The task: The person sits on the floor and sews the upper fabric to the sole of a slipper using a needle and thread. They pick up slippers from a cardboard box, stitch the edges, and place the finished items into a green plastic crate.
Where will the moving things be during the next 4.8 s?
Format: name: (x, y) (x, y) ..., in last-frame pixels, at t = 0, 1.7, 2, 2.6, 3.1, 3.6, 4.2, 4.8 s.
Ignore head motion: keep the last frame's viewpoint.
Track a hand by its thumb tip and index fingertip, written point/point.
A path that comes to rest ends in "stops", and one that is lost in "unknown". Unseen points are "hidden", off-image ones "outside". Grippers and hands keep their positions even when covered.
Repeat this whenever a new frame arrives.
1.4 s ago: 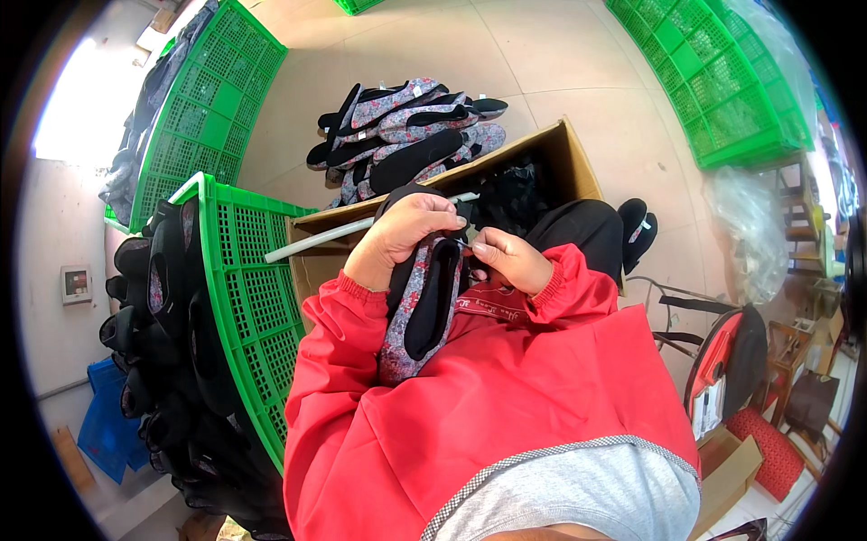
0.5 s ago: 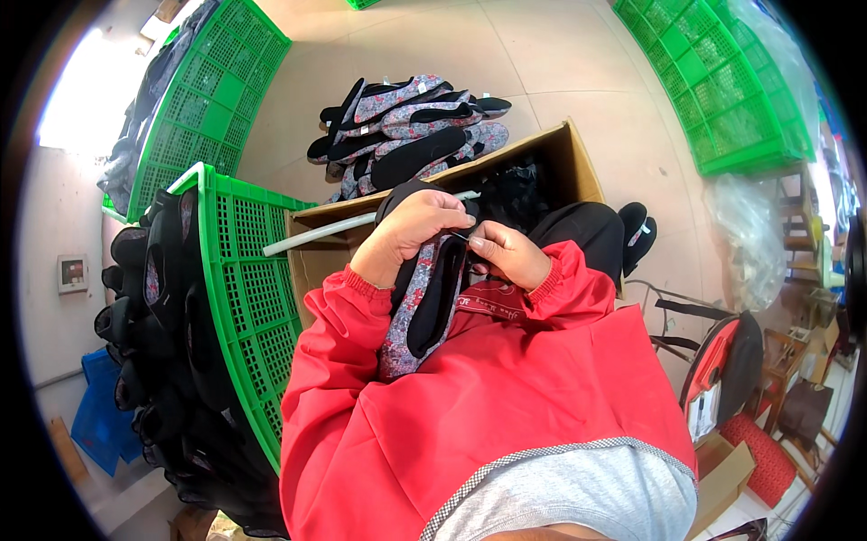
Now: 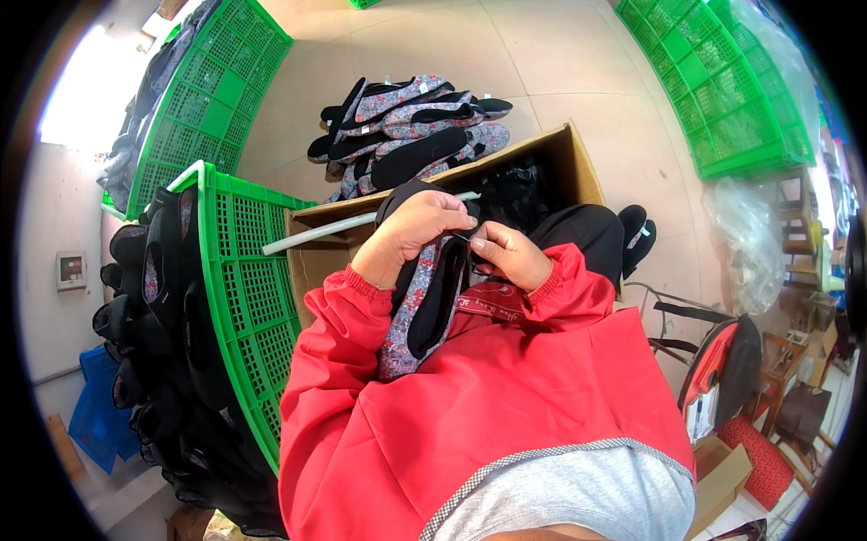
black slipper with floral lining: (424, 303) (435, 304) (434, 304) (435, 299) (441, 296) (422, 298) (435, 293) (470, 265)
small black thread snips: (467, 239) (466, 264) (465, 264) (491, 240) (500, 236) (490, 240) (475, 245) hidden
left hand: (472, 219)/(465, 228) (442, 252)/(445, 243) (441, 251)/(444, 242) (439, 257)/(429, 251) (443, 255)/(445, 245) (425, 253)/(419, 239) (436, 271)/(433, 237) (472, 226)/(468, 209)
right hand: (472, 239)/(476, 251) (465, 272)/(465, 264) (463, 269)/(463, 264) (501, 235)/(487, 239) (511, 230)/(495, 227) (484, 246)/(477, 236) (460, 252)/(470, 235) (475, 217)/(493, 182)

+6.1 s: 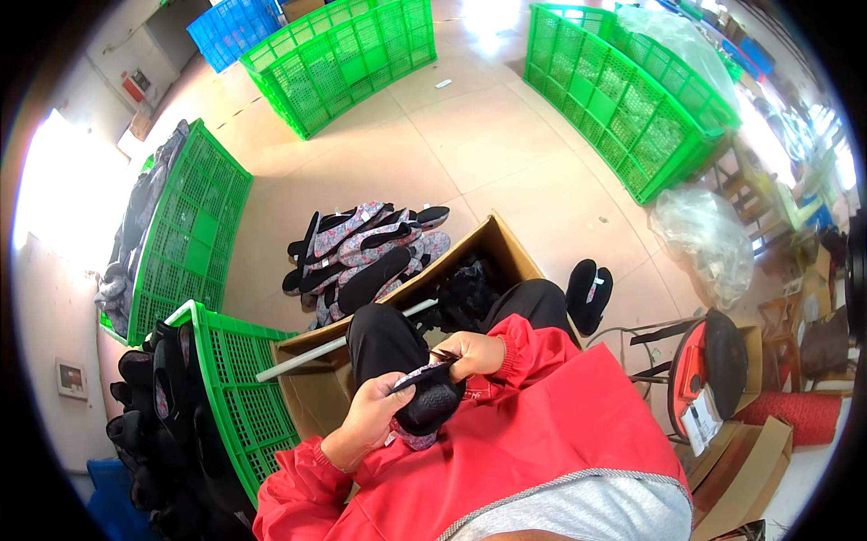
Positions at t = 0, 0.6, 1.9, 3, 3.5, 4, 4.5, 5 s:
black slipper with floral lining: (427, 402) (424, 385) (399, 384) (401, 383) (393, 385) (405, 394) (400, 380) (400, 380)
small black thread snips: (444, 357) (425, 337) (426, 346) (400, 340) (421, 336) (439, 352) (437, 361) (440, 359)
left hand: (410, 389)/(416, 389) (408, 377)/(420, 360) (378, 343)/(382, 347) (383, 346)/(386, 348) (375, 338)/(375, 340) (414, 350)/(407, 336) (401, 367)/(396, 370) (340, 374)/(338, 366)
right hand: (452, 382)/(435, 377) (410, 349)/(407, 350) (413, 357)/(410, 350) (398, 348)/(394, 332) (420, 335)/(413, 324) (445, 350)/(436, 349) stops

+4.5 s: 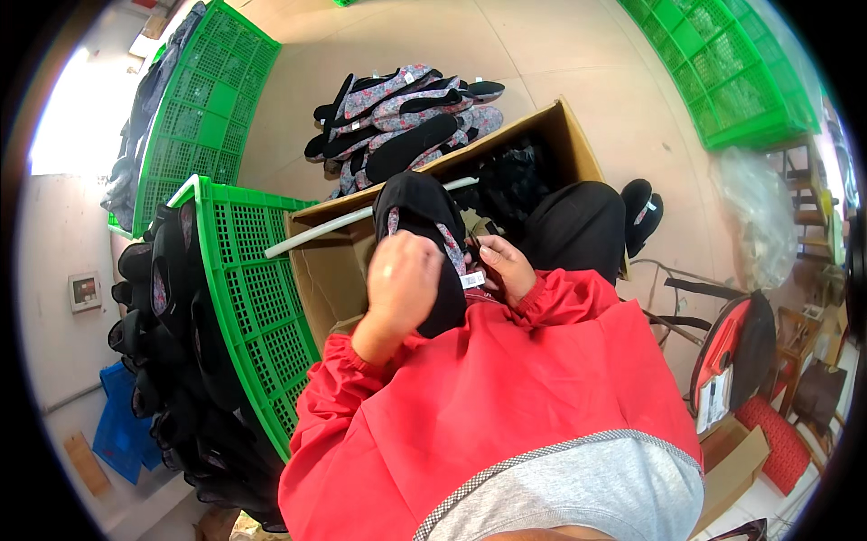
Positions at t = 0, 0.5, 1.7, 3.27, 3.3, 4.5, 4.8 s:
black slipper with floral lining: (442, 270) (442, 270) (375, 245) (372, 241) (372, 241) (422, 204) (479, 179)
small black thread snips: (475, 250) (479, 249) (470, 237) (463, 238) (463, 238) (508, 218) hidden
left hand: (435, 253)/(429, 256) (359, 252)/(358, 243) (364, 239)/(365, 232) (442, 231)/(443, 222) (442, 231)/(443, 222) (422, 217)/(413, 201) (487, 199)/(478, 187)
right hand: (483, 248)/(470, 242) (484, 247)/(473, 241) (465, 245)/(471, 245) (467, 256)/(463, 235) (466, 257)/(462, 236) (485, 221)/(489, 223) (538, 202)/(537, 178)

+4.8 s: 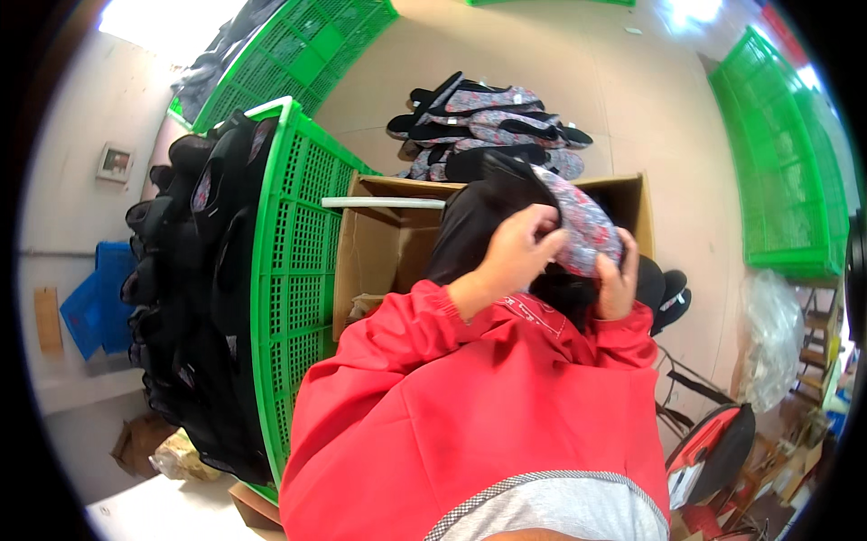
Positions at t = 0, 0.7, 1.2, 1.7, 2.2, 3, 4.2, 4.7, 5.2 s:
black slipper with floral lining: (562, 216) (537, 274) (504, 280) (493, 254) (488, 249) (495, 238) (496, 267) (489, 260) (487, 248)
small black thread snips: hidden hidden hidden (523, 216) (517, 205) (514, 227) (524, 240) (520, 235) (511, 228)
left hand: (564, 236)/(558, 223) (527, 254)/(529, 262) (493, 250)/(481, 253) (475, 235)/(465, 236) (465, 243)/(465, 248) (485, 254)/(482, 247) (488, 291)/(486, 270) (473, 239)/(463, 235) (464, 217)/(459, 214)
right hand: (602, 256)/(607, 235) (544, 302)/(554, 288) (505, 278)/(515, 275) (496, 223)/(506, 226) (490, 211)/(496, 212) (497, 216)/(505, 222) (507, 245)/(512, 246) (500, 243)/(508, 247) (489, 236)/(500, 239)

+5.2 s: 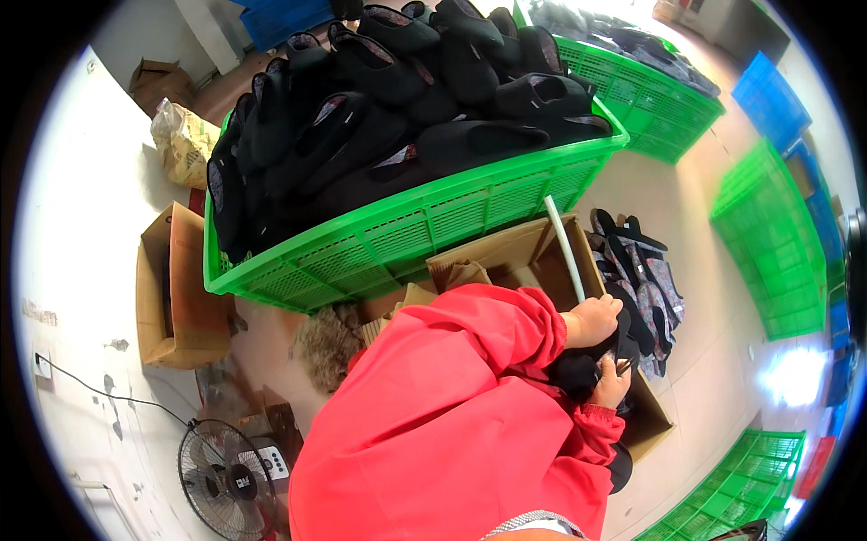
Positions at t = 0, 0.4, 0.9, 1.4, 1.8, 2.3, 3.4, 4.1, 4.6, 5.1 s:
black slipper with floral lining: (593, 357) (588, 351) (592, 361) (578, 375) (581, 375) (579, 379) (575, 358) (587, 375) (560, 406) (551, 406)
small black thread snips: (622, 367) (617, 363) (615, 373) (608, 396) (593, 404) (585, 397) (605, 401) (626, 416) (611, 390) (599, 381)
left hand: (606, 328)/(604, 322) (599, 318)/(598, 311) (602, 326)/(601, 322) (594, 327)/(596, 324) (610, 314)/(621, 335) (614, 364)/(636, 332) (606, 300)/(603, 285) (596, 306)/(597, 306) (572, 408)/(568, 408) (564, 408)/(557, 410)
right hand: (608, 354)/(610, 364) (603, 351)/(605, 361) (601, 361)/(603, 371) (593, 382)/(597, 396) (578, 391)/(579, 398) (569, 383)/(574, 384) (601, 382)/(595, 378) (621, 397)/(615, 393) (598, 381)/(593, 375) (583, 372)/(578, 370)

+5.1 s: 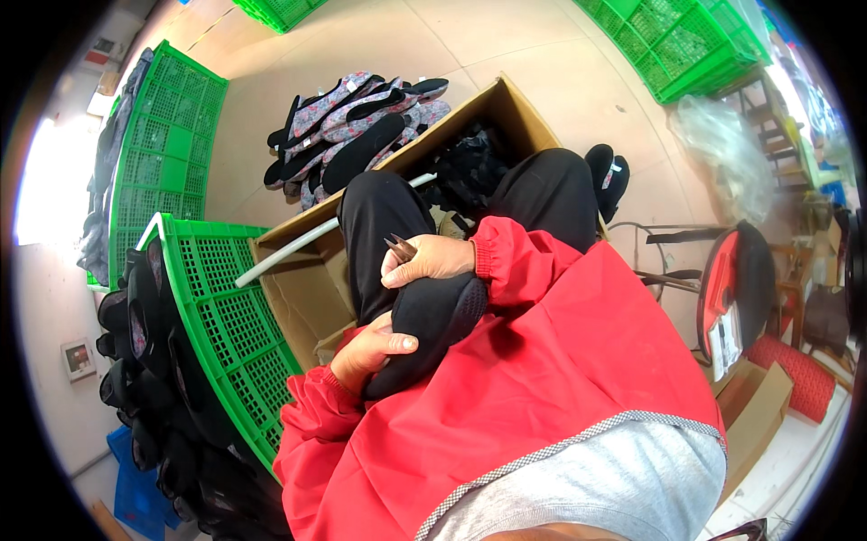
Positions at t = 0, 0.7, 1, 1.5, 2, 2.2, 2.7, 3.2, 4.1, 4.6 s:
black slipper with floral lining: (427, 329) (371, 273) (391, 224) (382, 213) (417, 282) (417, 298) (114, 402) (159, 414) (142, 420) (142, 420)
small black thread snips: (401, 249) hidden hidden hidden hidden hidden (455, 251) (453, 251) (448, 249) (410, 265)
left hand: (414, 342)/(438, 306) (415, 330)/(428, 307) (413, 290)/(420, 276) (481, 297)/(471, 286) (361, 277)/(344, 258) (363, 294)/(355, 280) (162, 417)/(160, 412) (193, 428)/(191, 447) (250, 292)/(292, 232) (364, 244)/(337, 233)
right hand: (385, 283)/(387, 283) (419, 235)/(394, 257) (445, 199)/(401, 222) (448, 218)/(417, 216) (495, 235)/(468, 253) (475, 229)/(449, 254) (459, 222)/(432, 235) (455, 229)/(431, 239) (447, 255)/(424, 257) (400, 284)/(372, 255)

